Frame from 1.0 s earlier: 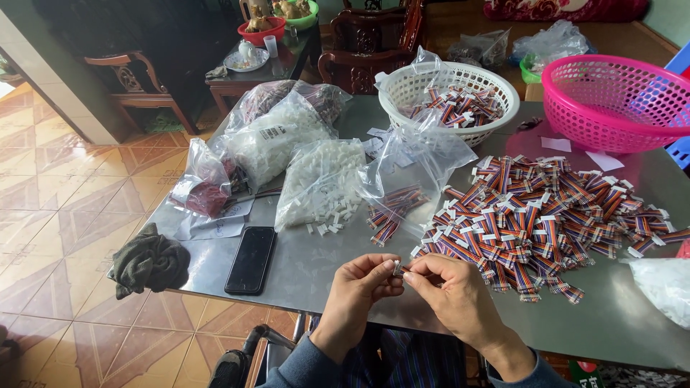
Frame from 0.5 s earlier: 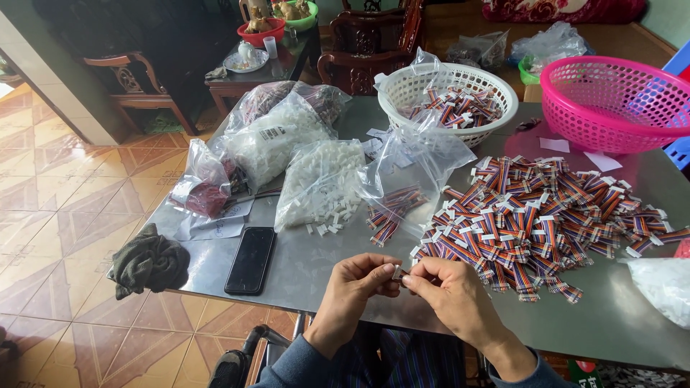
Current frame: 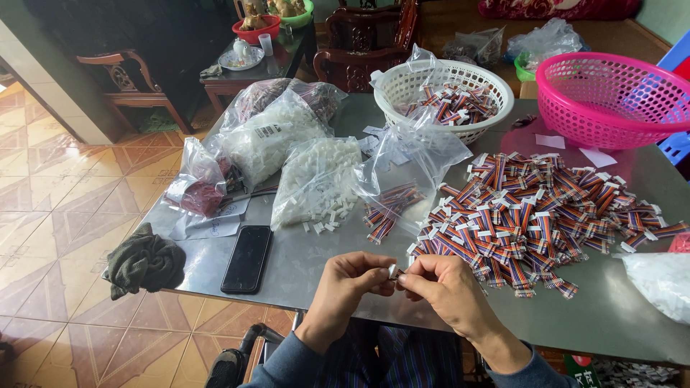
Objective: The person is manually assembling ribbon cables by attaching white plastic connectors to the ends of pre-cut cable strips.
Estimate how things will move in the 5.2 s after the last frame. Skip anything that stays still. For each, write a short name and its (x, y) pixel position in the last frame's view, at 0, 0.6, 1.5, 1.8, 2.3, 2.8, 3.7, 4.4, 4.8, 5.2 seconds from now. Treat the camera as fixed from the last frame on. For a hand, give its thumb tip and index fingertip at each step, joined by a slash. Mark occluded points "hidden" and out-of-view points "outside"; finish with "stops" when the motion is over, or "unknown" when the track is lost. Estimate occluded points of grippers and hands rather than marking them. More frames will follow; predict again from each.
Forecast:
striped ribbon cable: (400, 277) (401, 274) (399, 271) (398, 272) (398, 272) (399, 271) (395, 271) (391, 270) stops
left hand: (390, 271)/(397, 265) (389, 274)/(395, 268) (387, 269)/(394, 268) (386, 267)/(393, 265) (386, 269)/(393, 266) (384, 266)/(390, 265) (383, 265)/(390, 263) (384, 257)/(379, 274) stops
right hand: (398, 276)/(405, 292) (406, 278)/(412, 294) (397, 273)/(402, 286) (397, 272)/(401, 286) (394, 279)/(396, 288) (393, 277)/(393, 283) (393, 272)/(390, 277) stops

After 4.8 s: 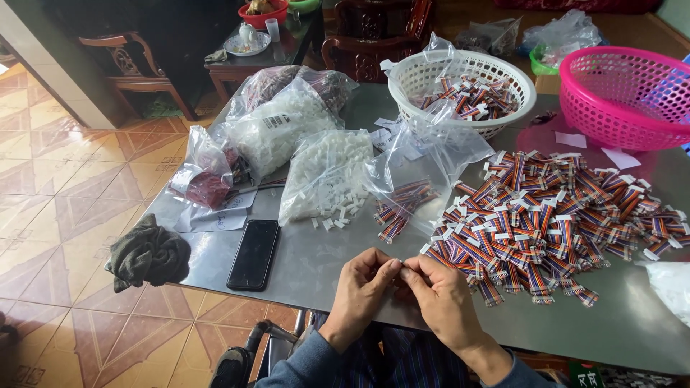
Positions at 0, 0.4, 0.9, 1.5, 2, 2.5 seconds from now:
striped ribbon cable: (400, 276) (400, 271) (399, 275) (400, 273) (415, 290) (414, 293)
right hand: (400, 272)/(395, 278) (401, 274)/(397, 278) (396, 274)/(394, 280) (398, 274)/(399, 284) (399, 277)/(404, 290) (400, 279)/(405, 294)

